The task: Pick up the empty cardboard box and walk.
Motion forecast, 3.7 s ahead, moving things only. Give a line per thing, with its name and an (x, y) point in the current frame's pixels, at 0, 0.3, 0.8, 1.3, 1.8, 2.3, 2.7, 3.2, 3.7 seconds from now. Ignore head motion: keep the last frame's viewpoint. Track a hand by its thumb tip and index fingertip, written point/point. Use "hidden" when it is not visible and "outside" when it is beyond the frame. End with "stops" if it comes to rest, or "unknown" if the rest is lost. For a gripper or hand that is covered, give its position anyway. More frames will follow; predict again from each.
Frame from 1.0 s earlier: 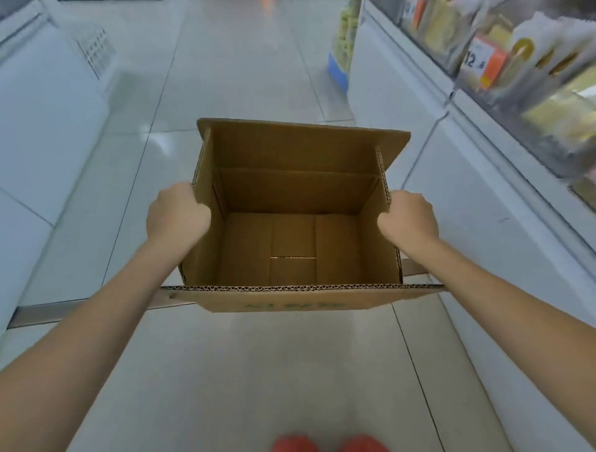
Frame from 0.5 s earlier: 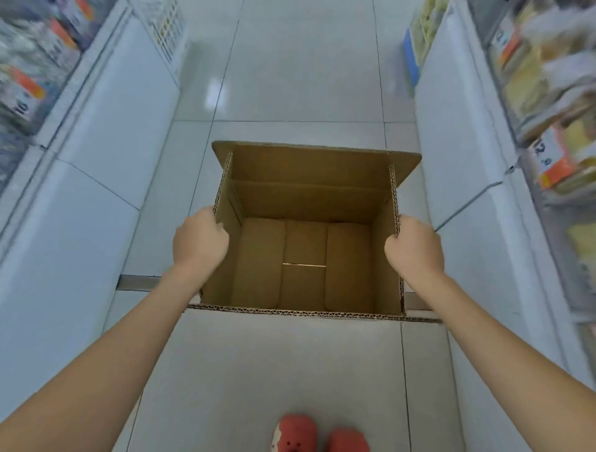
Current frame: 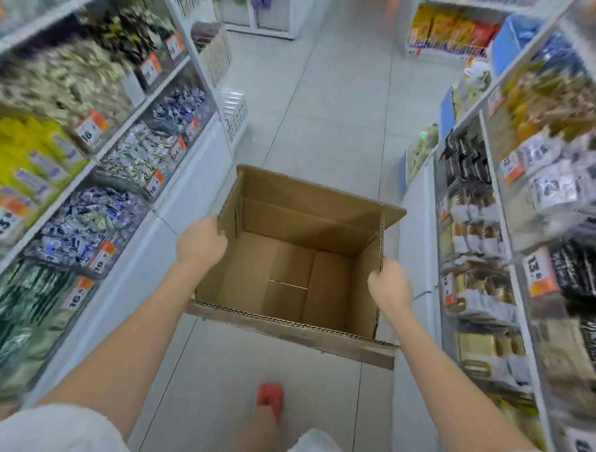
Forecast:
open brown cardboard box: (298, 263) (276, 203) (273, 110) (281, 36) outside outside outside (227, 19) (225, 59)
left hand: (219, 229)/(215, 229) (198, 176)/(195, 175) (217, 90)/(215, 95) (235, 26)/(233, 31) outside outside outside (209, 29)/(208, 33) (214, 71)/(207, 74)
right hand: (383, 277)/(379, 276) (354, 213)/(352, 212) (330, 115)/(333, 115) (327, 34)/(328, 33) outside outside outside (240, 7)/(236, 8) (238, 48)/(234, 49)

